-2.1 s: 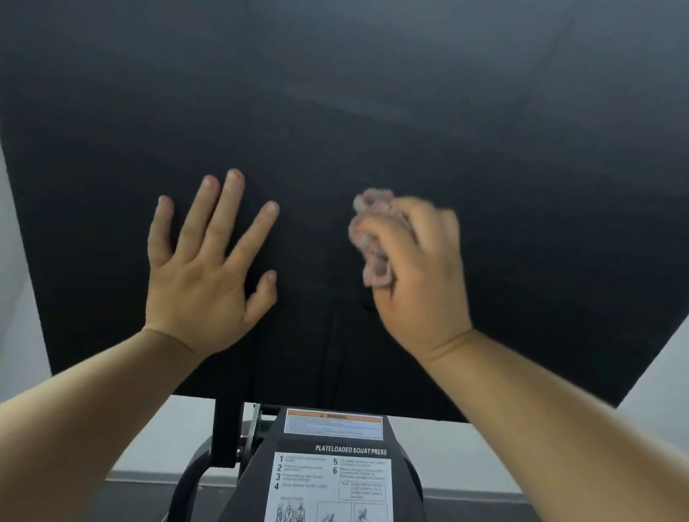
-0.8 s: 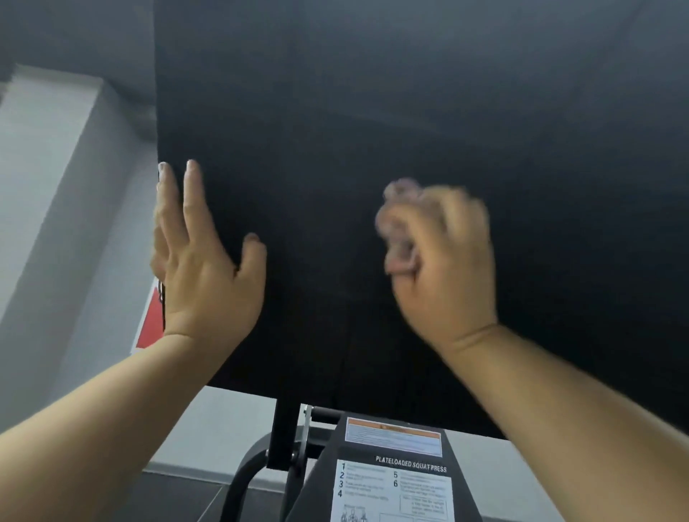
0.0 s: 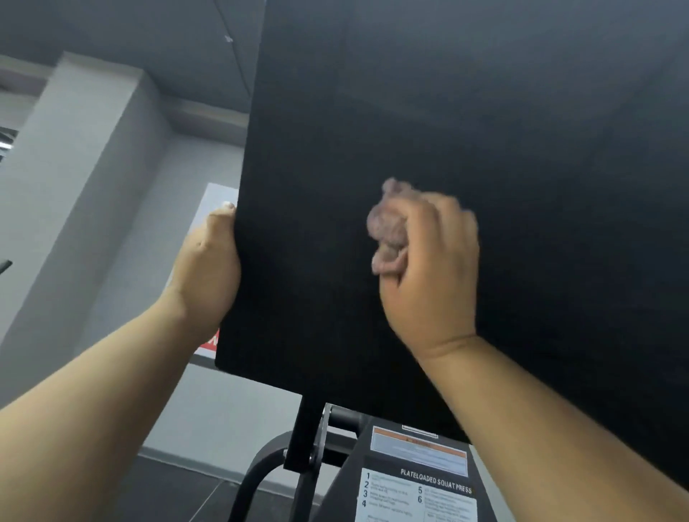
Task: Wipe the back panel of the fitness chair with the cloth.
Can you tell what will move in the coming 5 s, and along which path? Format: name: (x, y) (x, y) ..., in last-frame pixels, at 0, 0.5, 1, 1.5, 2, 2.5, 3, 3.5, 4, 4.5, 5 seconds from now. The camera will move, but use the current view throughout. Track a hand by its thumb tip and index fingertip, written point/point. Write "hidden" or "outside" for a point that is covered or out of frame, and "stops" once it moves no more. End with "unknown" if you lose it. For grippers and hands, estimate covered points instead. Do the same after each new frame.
pink cleaning cloth: (390, 226) (338, 241) (241, 289) (227, 335) (227, 390) (299, 293) (408, 272) (375, 375) (406, 424) (496, 354) (508, 437)
left hand: (232, 205)/(267, 248) (214, 201)/(268, 234) (200, 199)/(256, 237) (206, 236)/(245, 280) (209, 244)/(248, 285) (222, 273)/(256, 273) (279, 296)/(310, 223) (334, 288)/(333, 225) (383, 322)/(396, 261) (392, 340)/(404, 275) (516, 515)/(536, 420)
right hand: (402, 250)/(392, 202) (347, 261)/(333, 230) (237, 298)/(237, 275) (233, 327)/(227, 310) (229, 387)/(214, 362) (307, 295)/(290, 272) (420, 290)/(399, 248) (383, 377)/(361, 346) (407, 424)/(381, 401) (511, 373)/(486, 333) (499, 420)/(497, 415)

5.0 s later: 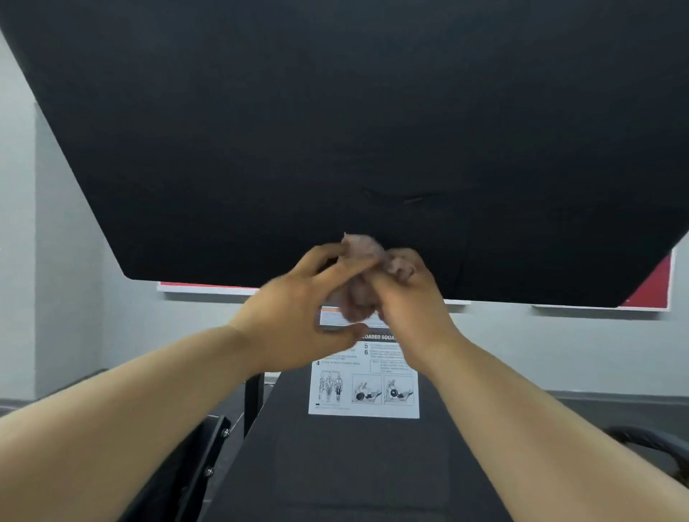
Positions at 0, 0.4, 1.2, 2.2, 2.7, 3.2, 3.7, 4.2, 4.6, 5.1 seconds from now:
pink cleaning cloth: (364, 274) (347, 223) (384, 283) (420, 245) (434, 235) (454, 237) (477, 252) (507, 266) (560, 207) (597, 193)
left hand: (360, 329)/(379, 253) (334, 234)/(349, 186) (383, 273)/(402, 261) (419, 228)/(435, 224) (427, 233)/(446, 220) (452, 228)/(463, 221) (478, 234)/(485, 235) (510, 250)/(515, 252) (577, 194)/(582, 174) (588, 207)/(596, 203)
right hand: (362, 263)/(365, 261) (428, 284)/(407, 299) (495, 285)/(430, 272) (501, 287)/(436, 276) (498, 297)/(431, 280) (517, 298)/(446, 292) (572, 294)/(505, 275) (579, 291)/(505, 275) (617, 285)/(543, 274) (650, 296)/(574, 280)

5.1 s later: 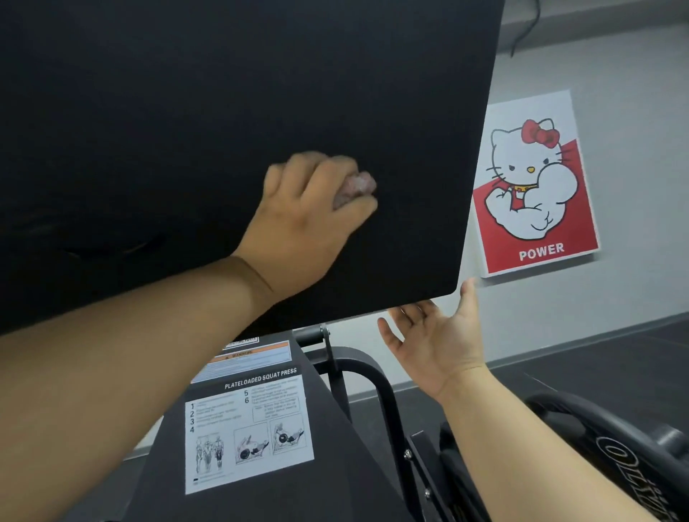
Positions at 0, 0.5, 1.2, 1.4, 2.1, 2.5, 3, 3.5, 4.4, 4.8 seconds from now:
pink cleaning cloth: (354, 188) (388, 179) (452, 288) (488, 174) (466, 275) (411, 294) (146, 283) outside (14, 156) (146, 259)
left hand: (349, 205)/(361, 198) (378, 185)/(388, 187) (440, 285)/(440, 292) (465, 189)/(481, 182) (456, 282)/(460, 279) (388, 313)/(406, 310) (144, 301)/(192, 291) outside outside (22, 298)/outside
right hand: (464, 277)/(400, 276) (467, 280)/(401, 279) (504, 250)/(433, 263) (501, 260)/(435, 267) (511, 336)/(458, 324) (467, 310)/(435, 307) (277, 324)/(267, 321) outside (48, 177)/(32, 163) (178, 262)/(145, 257)

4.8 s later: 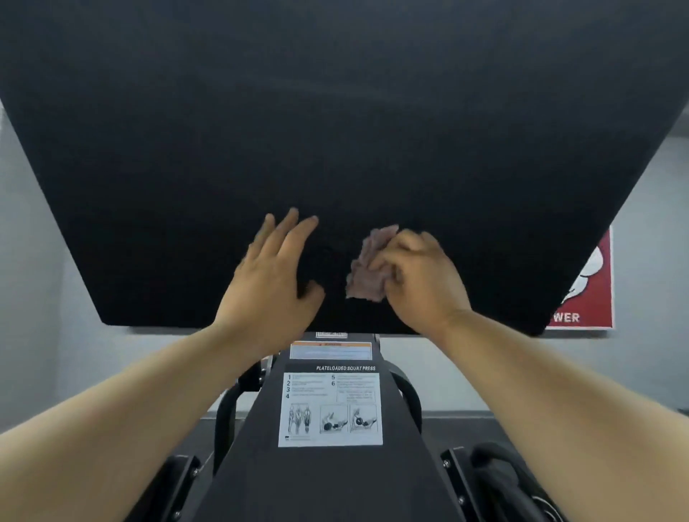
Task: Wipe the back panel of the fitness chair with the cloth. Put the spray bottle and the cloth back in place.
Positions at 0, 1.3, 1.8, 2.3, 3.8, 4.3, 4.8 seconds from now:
pink cleaning cloth: (371, 266) (469, 521) outside outside outside outside outside
left hand: (318, 277)/(314, 210) (438, 463)/(419, 418) (482, 506)/(485, 518) outside outside outside outside
right hand: (392, 273)/(372, 264) (471, 466)/(455, 459) (489, 509)/(479, 489) outside outside outside outside

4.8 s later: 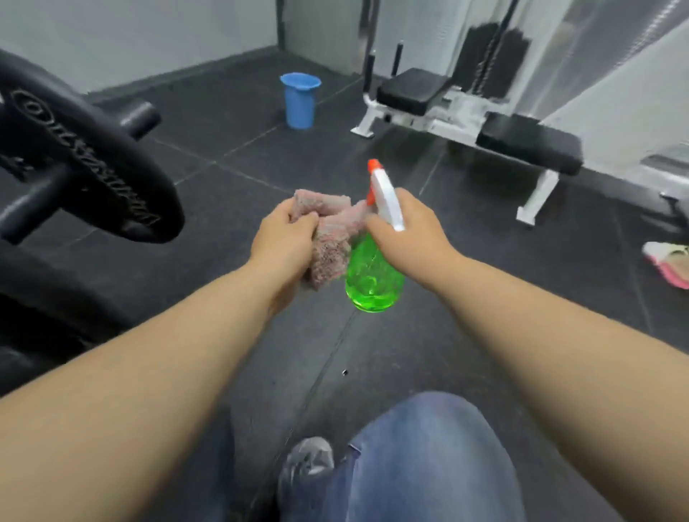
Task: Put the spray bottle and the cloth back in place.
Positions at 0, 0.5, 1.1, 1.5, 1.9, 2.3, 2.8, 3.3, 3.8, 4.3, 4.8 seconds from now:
pink cleaning cloth: (328, 235) (356, 267) outside outside hidden hidden hidden hidden hidden hidden hidden
green spray bottle: (375, 258) (399, 315) outside outside hidden hidden hidden hidden hidden hidden hidden
left hand: (315, 217)/(327, 214) (344, 245)/(359, 246) outside outside unknown
right hand: (366, 211)/(374, 212) (398, 276)/(402, 276) outside outside unknown

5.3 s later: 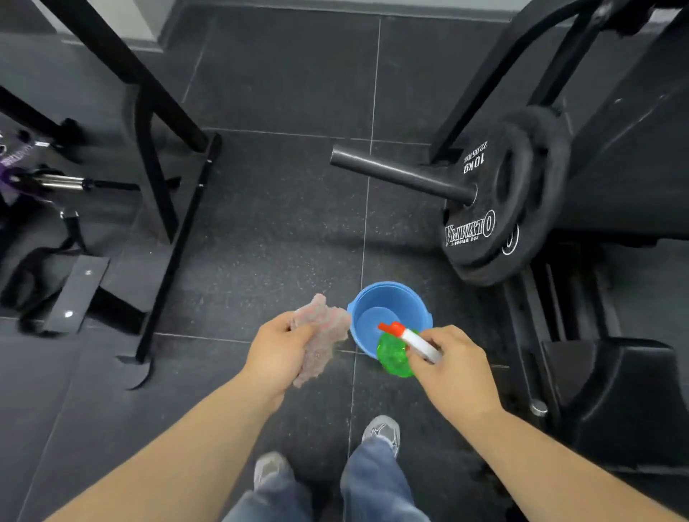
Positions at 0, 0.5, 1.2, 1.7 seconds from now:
pink cleaning cloth: (321, 336) (288, 257) (299, 300) (369, 316)
green spray bottle: (399, 351) (319, 270) (316, 295) (336, 289)
left hand: (316, 317)/(331, 325) (284, 258)/(287, 261) (291, 296)/(298, 296) (361, 307)/(367, 290)
right hand: (412, 355)/(411, 344) (328, 277)/(328, 277) (320, 304)/(321, 292) (377, 311)/(383, 301)

